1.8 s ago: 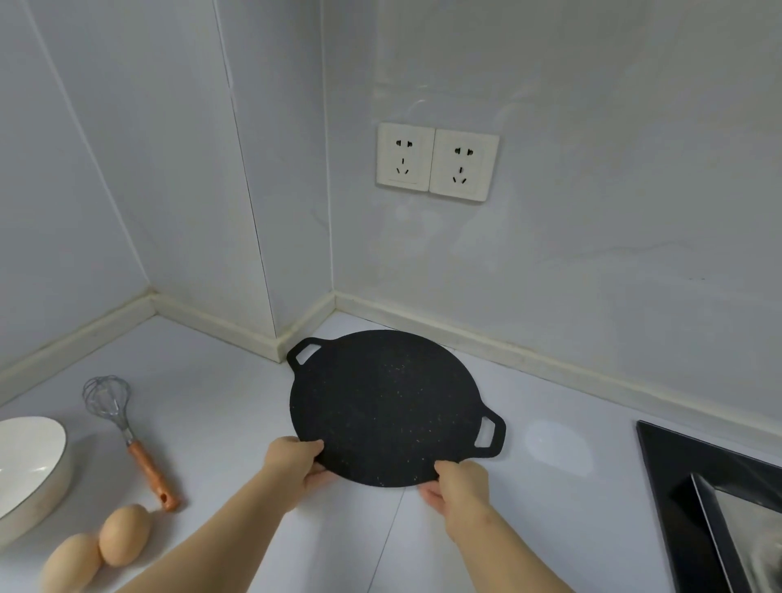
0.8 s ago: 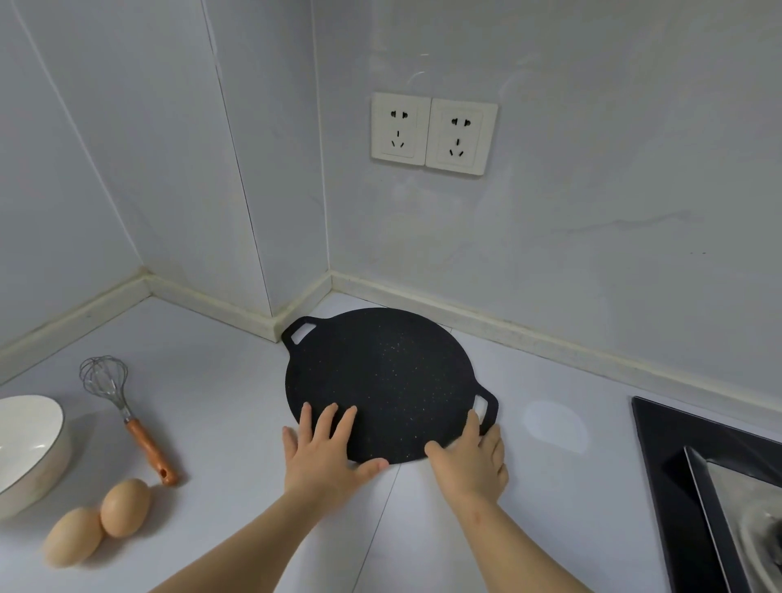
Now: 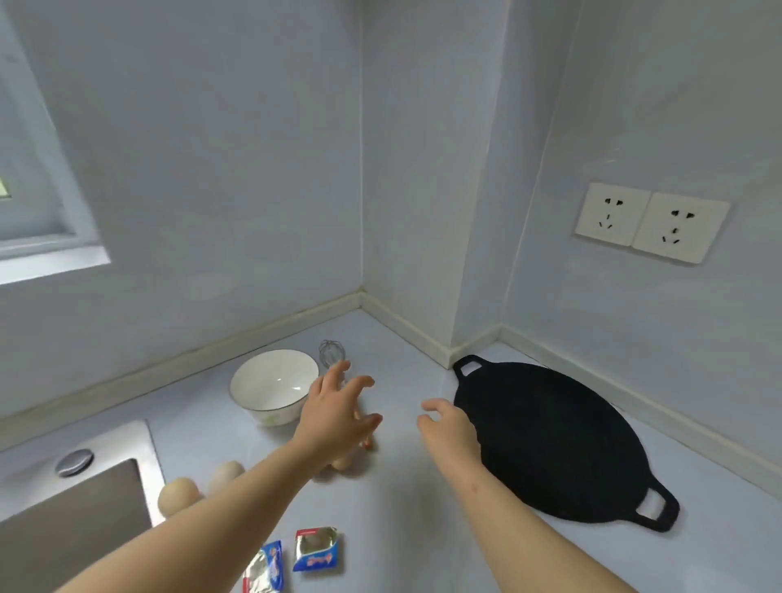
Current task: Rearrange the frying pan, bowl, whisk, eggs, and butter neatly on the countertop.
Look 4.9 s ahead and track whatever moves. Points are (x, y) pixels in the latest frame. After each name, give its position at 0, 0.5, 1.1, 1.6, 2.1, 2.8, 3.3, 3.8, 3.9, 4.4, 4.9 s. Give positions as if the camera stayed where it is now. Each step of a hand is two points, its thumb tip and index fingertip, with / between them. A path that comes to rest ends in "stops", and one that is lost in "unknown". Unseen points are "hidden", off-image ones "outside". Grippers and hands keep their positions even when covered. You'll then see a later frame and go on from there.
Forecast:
white ceramic bowl: (275, 386) (275, 386) (279, 392) (279, 384) (308, 353) (600, 466) (764, 530) outside outside stops
wire whisk with orange handle: (340, 377) (340, 377) (346, 385) (353, 371) (381, 353) (727, 511) outside outside outside outside outside
left hand: (380, 408)/(374, 373) (316, 389)/(286, 355) (254, 375)/(236, 352) (241, 398)/(249, 390) (267, 372)/(275, 366) (561, 471)/(550, 457) (707, 528)/(715, 524) (742, 534)/(753, 529) (750, 536)/(760, 532) (741, 475)/(695, 466) (755, 389)/(746, 388)
right hand: (425, 414)/(421, 398) (364, 394)/(358, 397) (354, 403)/(356, 402) (358, 384)/(357, 392) (382, 375)/(385, 387) (715, 536)/(717, 556) outside outside outside outside outside

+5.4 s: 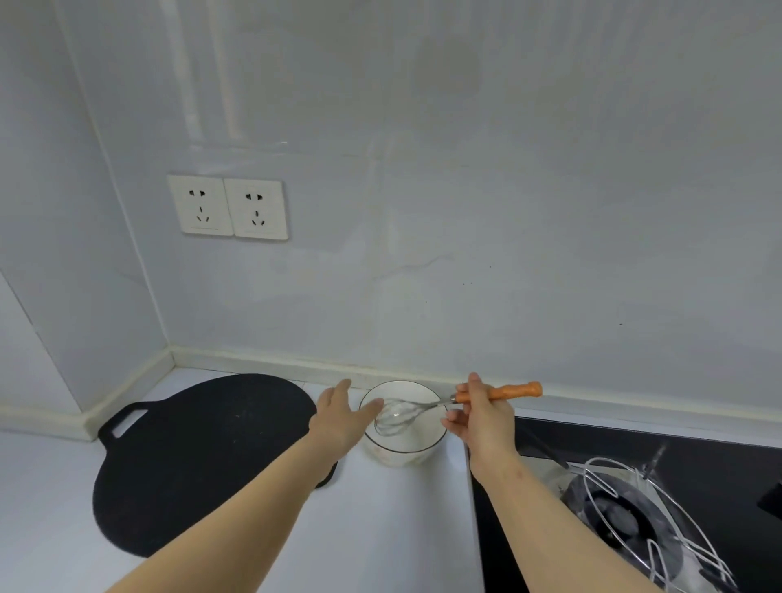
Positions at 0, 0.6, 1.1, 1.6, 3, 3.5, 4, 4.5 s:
wire whisk with orange handle: (455, 400) (454, 428) (453, 429) (444, 423) stops
left hand: (377, 393)/(344, 375) (398, 443)/(362, 395) (397, 452)/(372, 407) (391, 453)/(353, 403) outside outside outside outside
right hand: (470, 372)/(455, 389) (455, 416)/(452, 424) (448, 424)/(450, 429) (437, 440)/(440, 448) outside outside outside outside

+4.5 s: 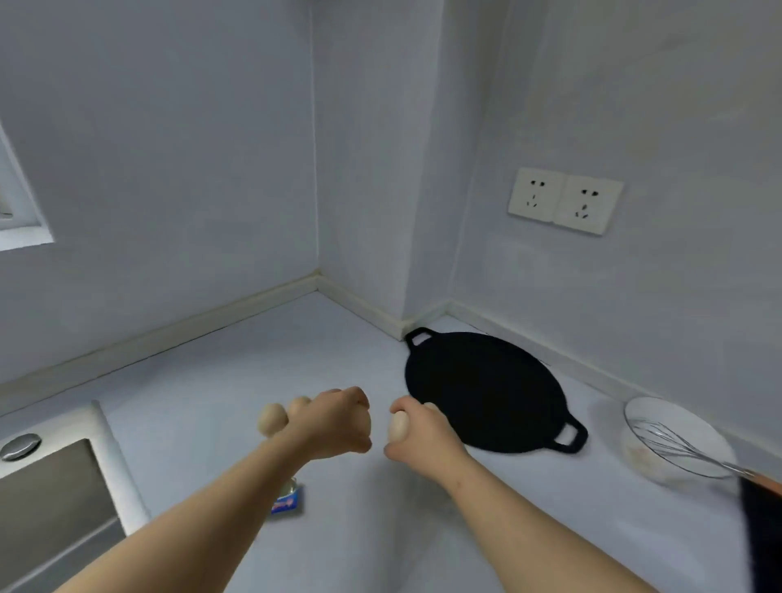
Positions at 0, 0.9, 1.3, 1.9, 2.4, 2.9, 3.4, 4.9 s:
light brown egg: (360, 422) (658, 531) (671, 540) (686, 548) (688, 545) (697, 535) stops
pale cream egg: (400, 427) (739, 564) (740, 571) (741, 570) (747, 574) (758, 580) stops
light brown egg: (272, 419) (272, 419) (272, 419) (272, 419) (272, 419) (272, 419) (272, 419) (292, 419)
left hand: (369, 434)/(370, 399) (697, 556)/(694, 511) (708, 563)/(713, 522) (718, 566)/(729, 523) (711, 568)/(716, 506) (588, 500)/(587, 450) (323, 449)/(327, 421) (294, 427)/(294, 393)
right hand: (390, 441)/(389, 403) (734, 573)/(741, 526) (737, 582)/(748, 535) (737, 577)/(749, 547) (739, 579)/(766, 536) (619, 518)/(626, 472) (363, 468)/(370, 428) (306, 427)/(308, 391)

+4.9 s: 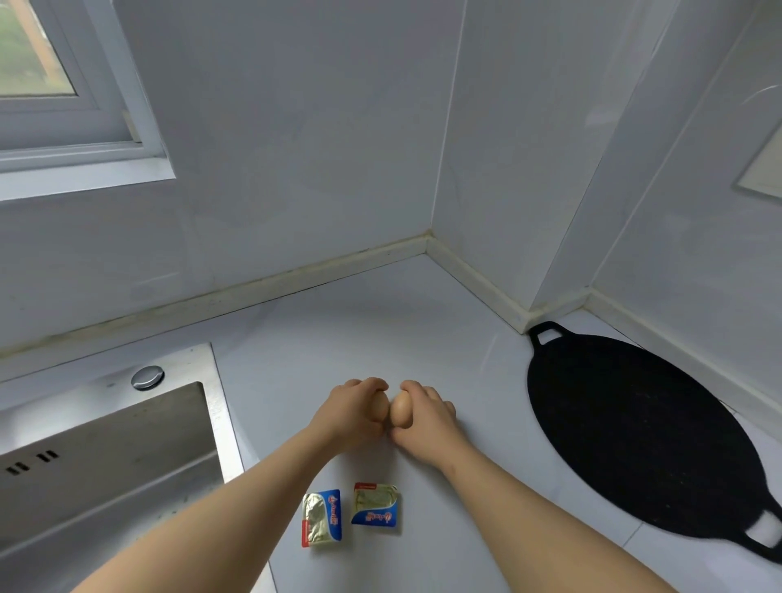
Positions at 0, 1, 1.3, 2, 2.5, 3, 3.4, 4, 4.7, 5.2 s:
light brown egg: (379, 407) (395, 413) (500, 437) outside outside outside stops
brown egg: (402, 408) (437, 435) (548, 475) outside outside outside outside outside outside outside
left hand: (381, 420)/(383, 378) (398, 433)/(403, 381) (501, 461)/(514, 404) outside outside outside outside outside outside (487, 486)/(497, 452)
right hand: (395, 425)/(400, 380) (435, 451)/(432, 405) (554, 489)/(543, 439) outside outside outside outside outside outside (547, 519)/(544, 490)

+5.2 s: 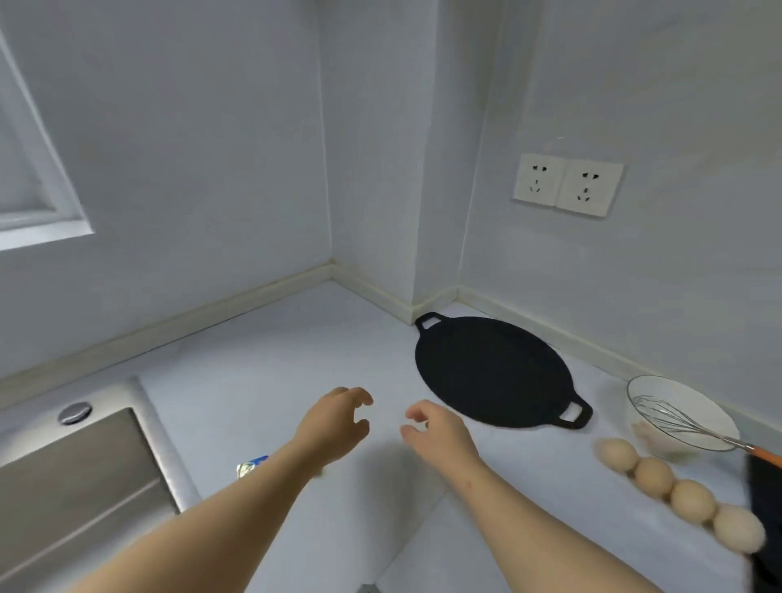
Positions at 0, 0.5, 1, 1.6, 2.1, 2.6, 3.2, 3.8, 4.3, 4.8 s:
gold and blue butter packet: (252, 467) (252, 467) (244, 478) (254, 485) (258, 485) (259, 490) (325, 478) (538, 523) (598, 529) (609, 533)
gold and blue butter packet: hidden (283, 461) (280, 468) (292, 478) (303, 476) (315, 497) (362, 485) (606, 562) (663, 573) (661, 568)
left hand: (363, 414)/(370, 393) (255, 513)/(245, 438) (250, 481)/(236, 451) (254, 496)/(263, 453) (275, 494)/(263, 452) (265, 499)/(262, 460) (326, 489)/(326, 443) (527, 527)/(540, 501) (584, 527)/(597, 503) (602, 543)/(615, 515)
right hand: (403, 421)/(404, 408) (271, 496)/(283, 435) (287, 477)/(279, 448) (273, 504)/(293, 467) (308, 479)/(301, 426) (307, 522)/(308, 477) (349, 500)/(362, 470) (590, 572)/(601, 545) (652, 586)/(652, 547) (649, 579)/(653, 541)

